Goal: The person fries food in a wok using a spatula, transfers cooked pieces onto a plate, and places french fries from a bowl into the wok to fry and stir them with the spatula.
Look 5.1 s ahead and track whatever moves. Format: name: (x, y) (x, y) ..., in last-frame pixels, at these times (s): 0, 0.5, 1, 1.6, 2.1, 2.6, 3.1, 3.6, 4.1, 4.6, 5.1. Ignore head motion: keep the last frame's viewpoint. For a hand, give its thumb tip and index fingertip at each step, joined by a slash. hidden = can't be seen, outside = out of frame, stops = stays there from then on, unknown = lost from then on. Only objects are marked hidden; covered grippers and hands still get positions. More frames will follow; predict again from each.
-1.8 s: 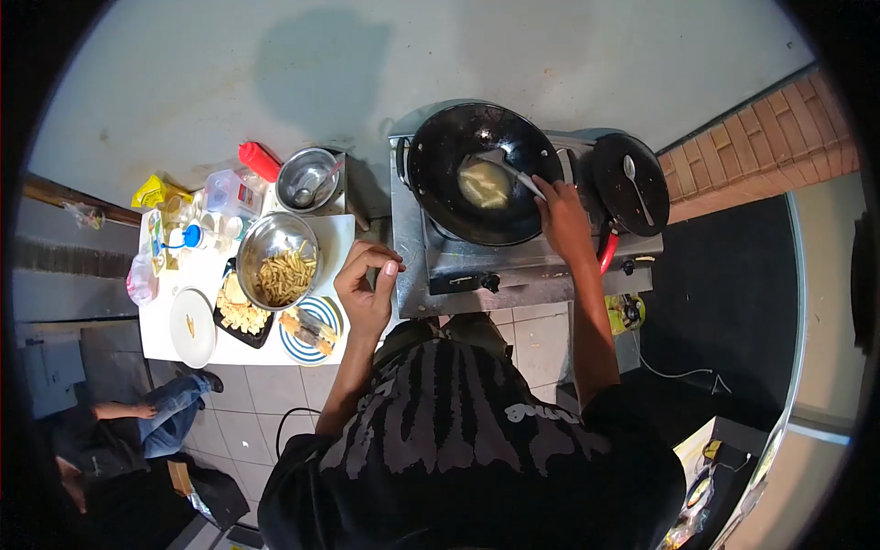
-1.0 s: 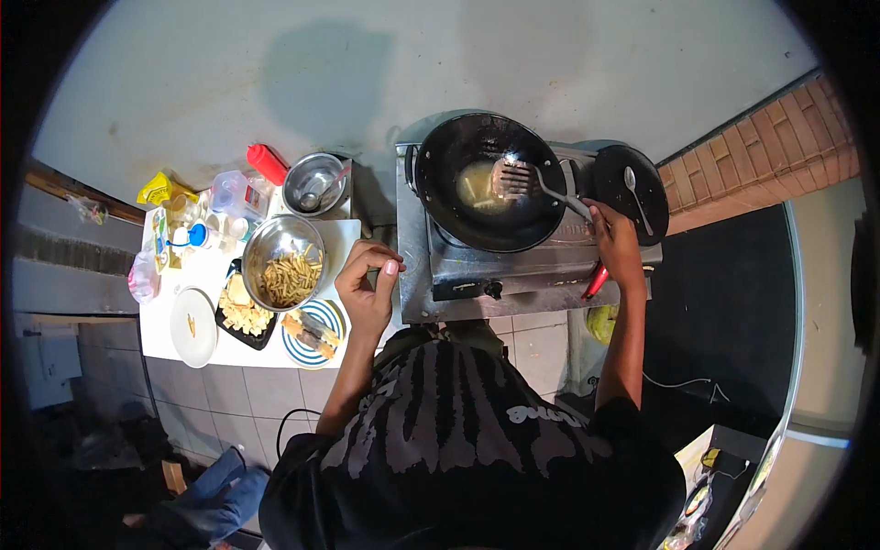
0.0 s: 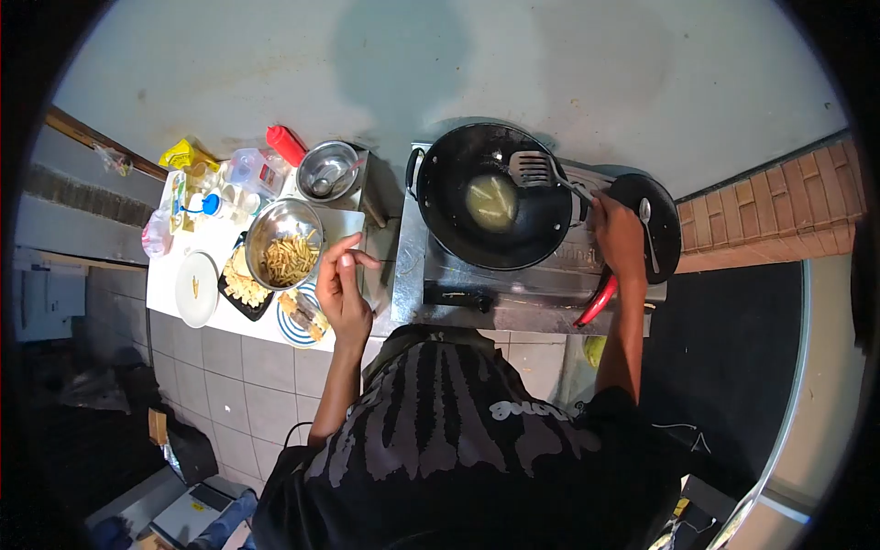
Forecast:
metal slotted spatula with grey handle: (555, 172) (557, 196) (532, 234) (522, 233) (509, 221) (527, 188) (508, 193) (513, 200) (517, 200) (525, 170) (544, 154)
left hand: (346, 253)/(362, 240) (375, 260)/(367, 238) (365, 267)/(365, 257) (372, 264)/(374, 254) (377, 266)/(379, 258) (376, 266)/(376, 258) (387, 260)/(388, 253) (383, 259)/(386, 250) (387, 258)/(390, 251) (390, 259)/(391, 252) (403, 279)/(377, 308)
right hand: (597, 198)/(595, 193) (609, 209)/(604, 199) (583, 205)/(592, 204) (563, 223)/(587, 214) (532, 210)/(549, 197) (555, 167)/(583, 165) (524, 189)/(549, 186) (537, 206)/(553, 209) (548, 200)/(562, 199) (571, 183)/(572, 169) (584, 160)/(588, 152)

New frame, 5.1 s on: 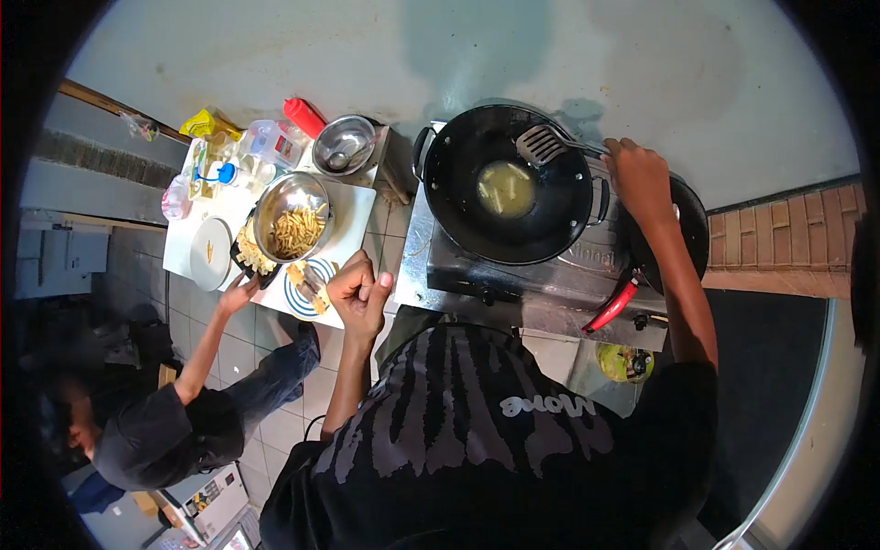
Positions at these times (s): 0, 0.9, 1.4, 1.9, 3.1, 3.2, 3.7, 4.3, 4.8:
metal slotted spatula with grey handle: (562, 143) (558, 152) (556, 157) (556, 148) (509, 185) (507, 187) (509, 176) (498, 188) (497, 195)
left hand: (387, 267)/(359, 294) (397, 277)/(363, 298) (436, 283)/(432, 233) (437, 273)/(433, 226) (427, 257)/(426, 228) (425, 257)/(424, 230) (425, 259)/(423, 236) (422, 262)/(424, 245) (420, 261)/(420, 250)
right hand: (607, 154)/(612, 145) (593, 147)/(605, 148) (589, 156)/(601, 159) (586, 137)/(593, 137) (560, 167)/(563, 164) (559, 169)/(563, 167) (556, 164)/(563, 164) (552, 175)/(555, 172) (553, 181)/(555, 177)

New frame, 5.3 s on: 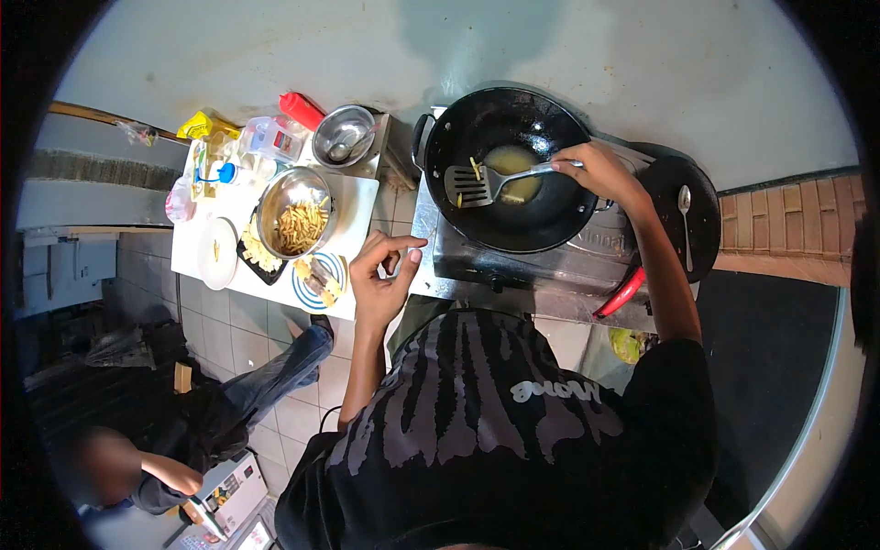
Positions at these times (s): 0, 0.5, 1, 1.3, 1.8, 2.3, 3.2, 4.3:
metal slotted spatula with grey handle: (496, 180) (526, 147) (544, 122) (536, 132) (549, 157) (549, 175) (554, 209) (546, 183)
left hand: (417, 247)/(418, 239) (417, 243)/(419, 237) (415, 240)/(418, 236) (409, 243)/(412, 238) (403, 252)/(405, 258) (395, 276)/(381, 287) (319, 328)/(311, 329) (397, 295)/(384, 296)
right hand: (557, 165)/(558, 161) (593, 152)/(596, 139) (603, 142)/(607, 130) (588, 148)/(593, 138) (611, 175)/(615, 165) (613, 195)/(618, 185) (572, 287)/(585, 280) (590, 259)/(597, 240)

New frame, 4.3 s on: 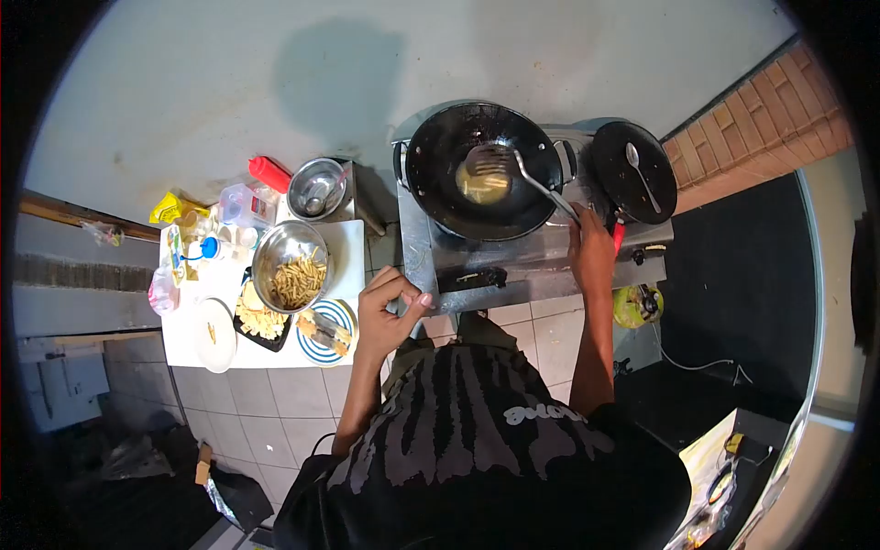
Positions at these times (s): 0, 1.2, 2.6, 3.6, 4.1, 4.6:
metal slotted spatula with grey handle: (520, 169) (516, 161) (486, 175) (492, 178) (510, 142) (529, 139)
left hand: (429, 292)/(416, 298) (485, 245)/(473, 258) (320, 260)/(327, 271) (350, 300)/(339, 297) (364, 284)/(349, 279) (384, 272)/(367, 266)
right hand: (576, 219)/(576, 201) (569, 189)/(566, 176) (527, 206)/(543, 201) (531, 203)/(549, 203) (558, 146)/(570, 140) (550, 109)/(560, 97)

